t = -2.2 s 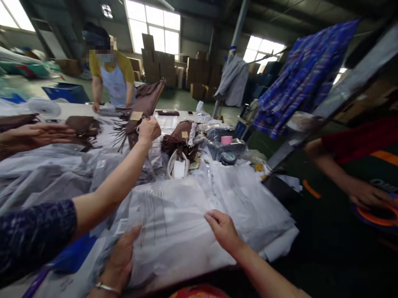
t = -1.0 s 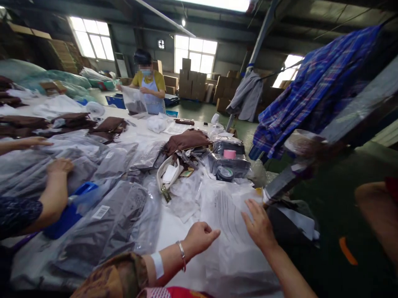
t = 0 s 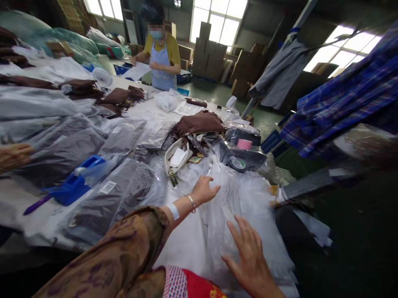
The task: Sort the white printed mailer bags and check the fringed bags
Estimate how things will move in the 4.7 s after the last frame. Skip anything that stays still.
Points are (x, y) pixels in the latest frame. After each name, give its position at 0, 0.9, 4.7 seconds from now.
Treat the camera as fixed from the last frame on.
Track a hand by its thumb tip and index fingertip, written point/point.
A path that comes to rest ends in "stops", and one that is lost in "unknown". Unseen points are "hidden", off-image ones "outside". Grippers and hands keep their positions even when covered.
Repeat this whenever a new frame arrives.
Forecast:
translucent mailer with dark bag inside: (123, 137) (123, 137) (112, 130)
left hand: (219, 186)/(213, 181) (224, 175)/(217, 169) (108, 135)/(113, 134)
right hand: (229, 248)/(229, 224) (221, 243)/(226, 222) unknown

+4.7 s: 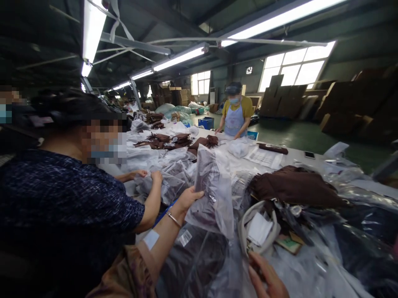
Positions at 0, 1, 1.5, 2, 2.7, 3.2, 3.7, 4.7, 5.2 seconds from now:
translucent mailer with dark bag inside: (211, 190) (197, 255) (195, 241) (197, 239) (199, 240) hidden hidden hidden (196, 250)
white printed mailer bag: (231, 184) (231, 184) (231, 191) (228, 189) (221, 184) (208, 226) (231, 262) (223, 261) (251, 216)
brown fringed bag with tag: hidden hidden (232, 191) (228, 190) (224, 184) (217, 223) (230, 264) (218, 256) (209, 252)
left hand: (207, 193)/(207, 189) (182, 253)/(190, 245) (181, 263)/(188, 259) (182, 259)/(188, 260) (183, 259)/(189, 262) (177, 207)/(188, 219) (222, 225)/(222, 234) outside outside

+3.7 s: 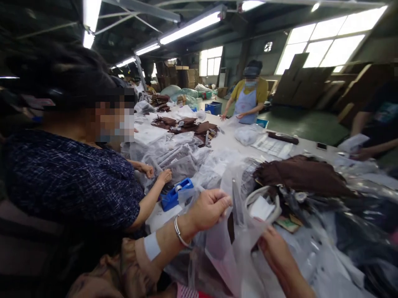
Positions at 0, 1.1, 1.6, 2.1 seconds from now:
white printed mailer bag: (233, 232) (248, 234) (265, 200) (213, 226)
brown fringed bag with tag: (235, 232) (226, 224) (216, 222) (210, 221)
left hand: (233, 199)/(230, 207) (296, 296)/outside (273, 282)/(268, 286) (184, 203)/(193, 211)

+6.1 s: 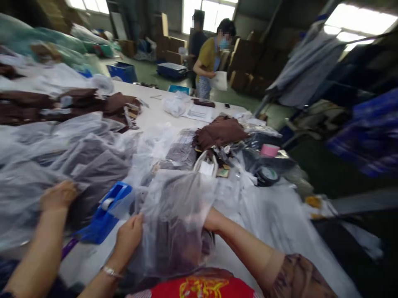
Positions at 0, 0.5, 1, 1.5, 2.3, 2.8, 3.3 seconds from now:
white printed mailer bag: (174, 219) (166, 212) (166, 204) (174, 222) (202, 219) (335, 245) (303, 256)
brown fringed bag with tag: (183, 211) (238, 187) (221, 132) (226, 132) stops
left hand: (144, 214)/(144, 225) (127, 221)/(131, 229) (130, 225)/(133, 235) (132, 213)/(133, 223) (165, 204)/(164, 208) (280, 219)/(268, 222) (267, 233)/(266, 236)
right hand: (189, 223)/(187, 216) (252, 173)/(243, 165) (229, 126)/(234, 128) (219, 171)/(218, 170) (246, 212)/(240, 206) outside (361, 257)/(349, 249)

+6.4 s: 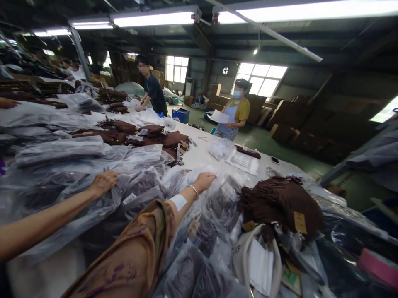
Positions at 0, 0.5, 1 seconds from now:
translucent mailer with barcode label: (190, 189) outside outside
left hand: (216, 179)/(217, 180) outside outside

